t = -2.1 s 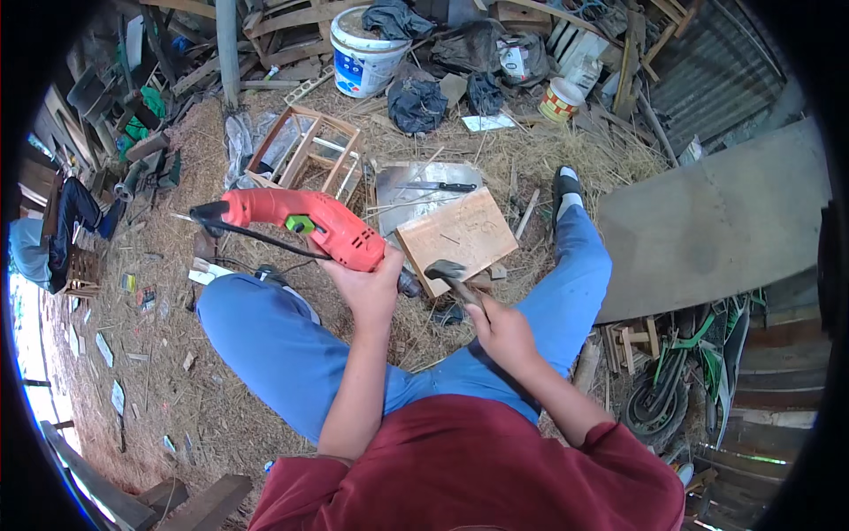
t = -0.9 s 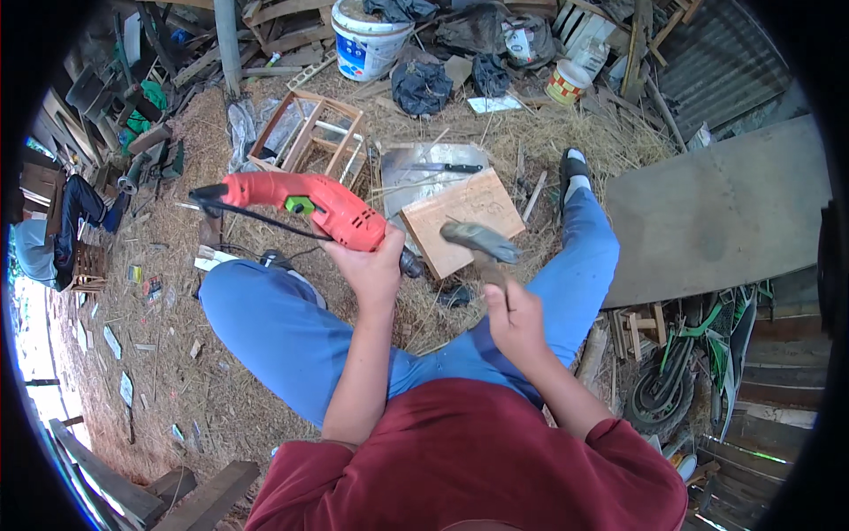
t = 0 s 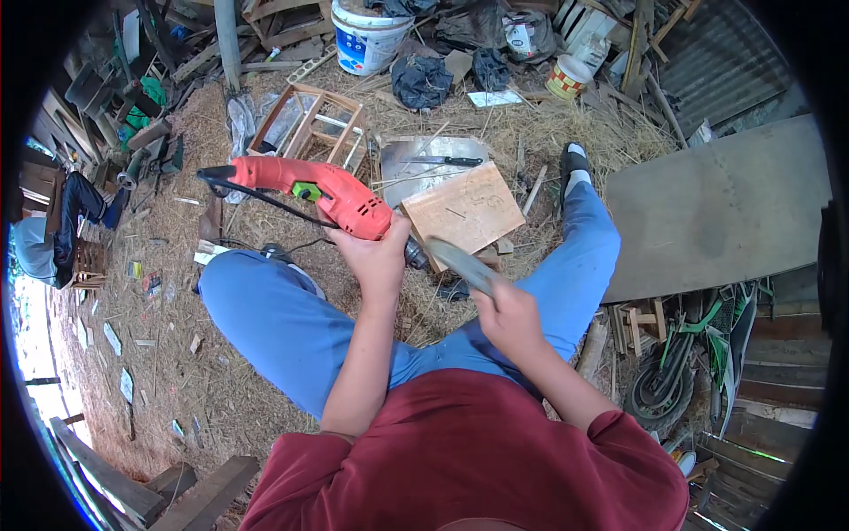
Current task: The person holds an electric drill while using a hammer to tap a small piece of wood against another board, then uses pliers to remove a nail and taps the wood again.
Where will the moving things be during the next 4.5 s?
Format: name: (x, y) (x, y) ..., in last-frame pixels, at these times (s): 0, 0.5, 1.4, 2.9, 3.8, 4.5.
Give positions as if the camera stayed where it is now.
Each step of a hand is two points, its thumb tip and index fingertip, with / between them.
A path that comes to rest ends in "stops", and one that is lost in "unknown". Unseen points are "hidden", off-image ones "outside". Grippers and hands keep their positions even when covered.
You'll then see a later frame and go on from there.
hammer with wooden handle: (478, 281) (477, 261) (508, 289) (507, 277) (468, 260) (464, 261)
right hand: (485, 289)/(489, 285) (478, 284)/(489, 287) (488, 298)/(501, 303) (488, 284)/(497, 291) (478, 284)/(492, 292) (473, 286)/(488, 293)

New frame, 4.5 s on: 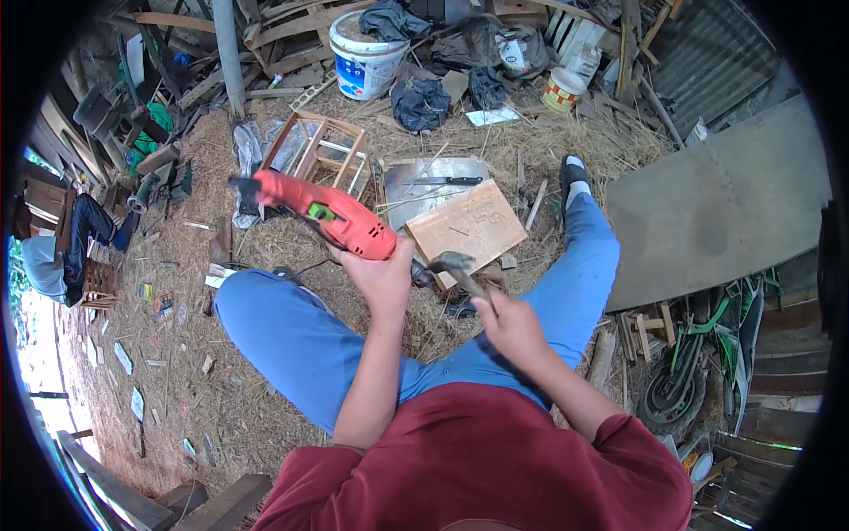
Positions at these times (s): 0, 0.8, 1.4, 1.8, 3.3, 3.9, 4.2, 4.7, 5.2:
red electric drill: (345, 215) (330, 228) (327, 238) (343, 227) (351, 215) (372, 214) (370, 203) (419, 193) (435, 152)
hammer with wooden handle: (466, 279) (444, 252) (450, 265) stops
left hand: (401, 239)/(347, 224) (370, 228)/(344, 226) (363, 228)/(326, 238) (397, 233)/(346, 221) (415, 238)/(356, 206) (351, 231)/(380, 211) (352, 225)/(388, 208) (428, 280)/(435, 259) (349, 219)/(344, 178)
right hand: (475, 302)/(491, 309) (456, 259)/(466, 255) (426, 276)/(431, 245) (426, 265)/(430, 234) (436, 258)/(443, 242) (450, 242)/(458, 210) (435, 214)/(441, 183) (450, 164)/(452, 135) (471, 117)/(477, 83)

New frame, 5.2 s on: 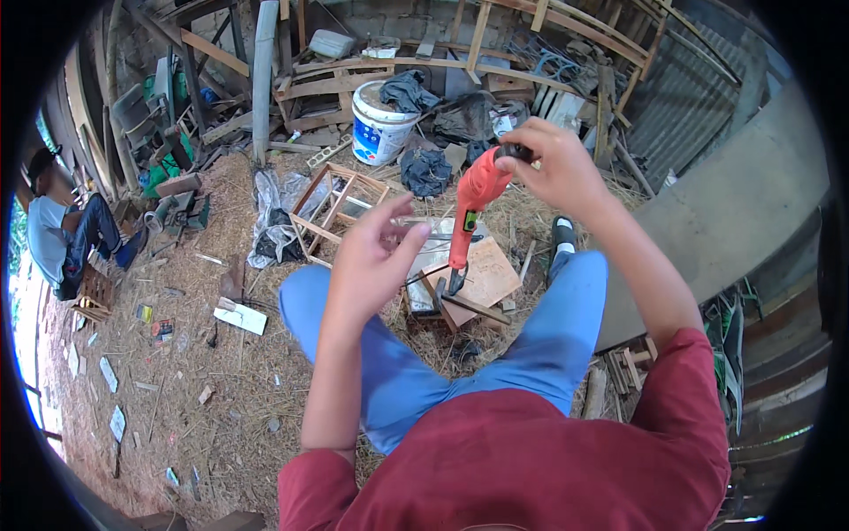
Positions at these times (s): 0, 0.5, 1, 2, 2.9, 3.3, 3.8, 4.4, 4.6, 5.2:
red electric drill: (478, 189) (444, 225) (463, 237) (462, 229) stops
left hand: (421, 226)/(412, 201) (474, 223)/(466, 185) (483, 220)/(477, 195) stops
right hand: (503, 166)/(506, 145) (474, 197)/(471, 175) (489, 211)/(484, 187) (493, 210)/(480, 188) (494, 211)/(494, 190) (485, 212)/(501, 206) (497, 213)/(500, 189) (493, 215)/(500, 198) (488, 211)/(503, 202) (496, 210)/(495, 188)

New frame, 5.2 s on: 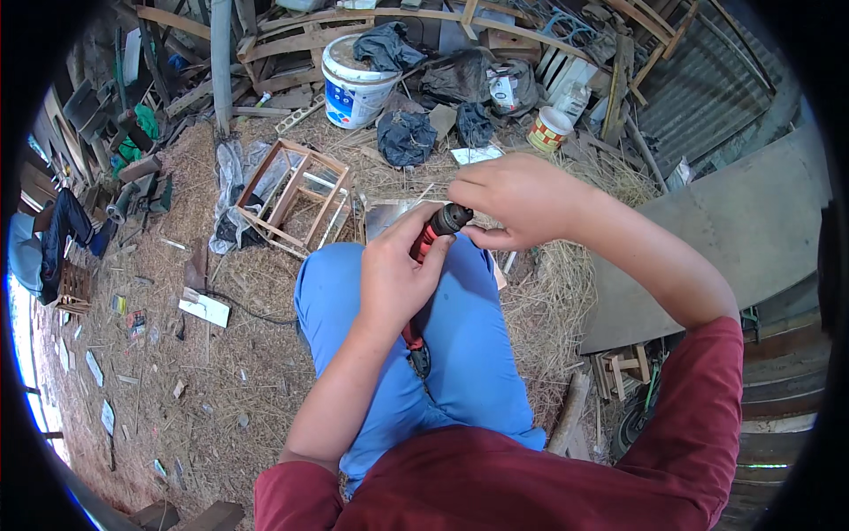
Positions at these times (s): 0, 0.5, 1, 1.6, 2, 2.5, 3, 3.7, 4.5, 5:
red electric drill: (422, 255) (422, 253) (421, 252) (422, 254) (422, 253) (420, 252) (421, 248) (403, 263) (404, 232) (380, 308)
thin metal nail: hidden hidden hidden hidden hidden hidden hidden hidden (481, 229) (436, 270)
left hand: (448, 239)/(439, 204) (448, 236)/(437, 203) (442, 236)/(431, 207) (444, 238)/(432, 214) (444, 238)/(434, 210) (444, 235)/(430, 206) (442, 234)/(430, 206) (421, 236)/(408, 212) (376, 211)/(340, 185) (347, 263)/(352, 247)
right hand: (468, 233)/(471, 198) (469, 234)/(464, 203) (465, 225)/(458, 194) (463, 232)/(458, 205) (447, 221)/(476, 210) (469, 231)/(459, 202) (463, 227)/(454, 202) (470, 224)/(472, 220) (495, 199)/(492, 195) (444, 282)/(444, 277)

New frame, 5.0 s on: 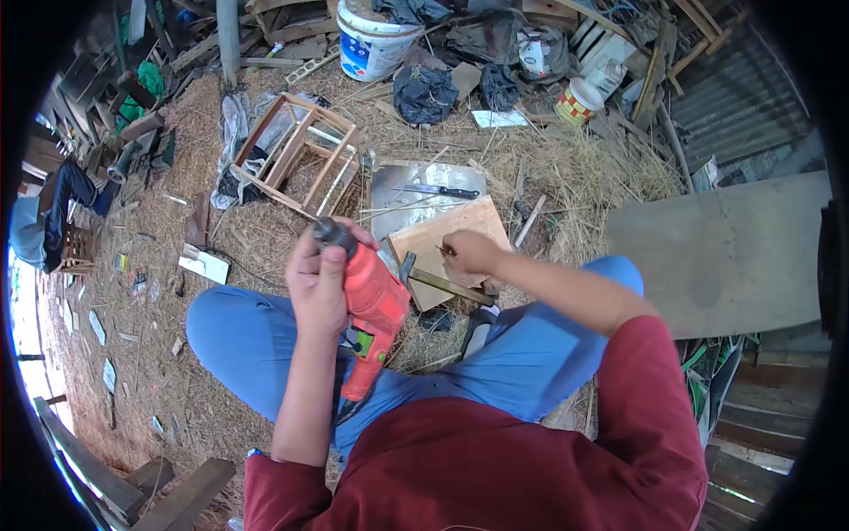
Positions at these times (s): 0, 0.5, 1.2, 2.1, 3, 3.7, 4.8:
red electric drill: (373, 295) (377, 345) (395, 352) (410, 335) (414, 324) stops
thin metal nail: (442, 248) (435, 252) (430, 247) (445, 297) (458, 282) (463, 280) (462, 276)
left hand: (338, 245)/(347, 224) (387, 317)/(394, 288) (404, 315)/(419, 298) (433, 312)/(437, 293) (432, 309)/(439, 287) stops
right hand: (451, 254)/(451, 248) (452, 252)/(454, 245) (448, 241)/(447, 236) (455, 288)/(450, 267) (460, 284)/(455, 277) stops

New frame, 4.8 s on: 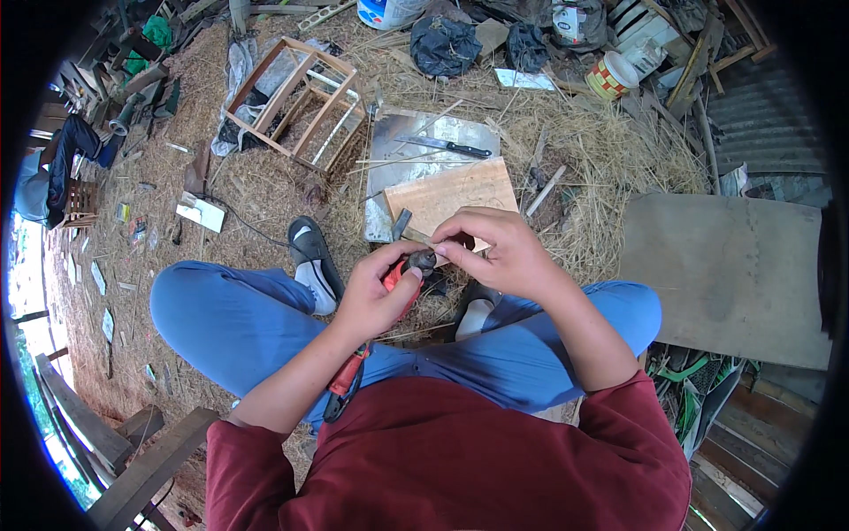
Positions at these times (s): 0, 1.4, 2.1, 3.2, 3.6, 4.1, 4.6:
red electric drill: (393, 288) hidden (393, 288) (384, 290) (371, 293) (337, 289) (341, 292)
thin metal nail: (430, 250) (433, 249) (432, 247) (436, 208) (440, 209) (370, 196) (343, 173)
right hand: (442, 250)/(440, 241) (446, 247)/(445, 238) (443, 247)/(443, 238) (446, 210)/(445, 208) (453, 210)/(453, 204) (381, 197)/(381, 191) (350, 180)/(355, 173)

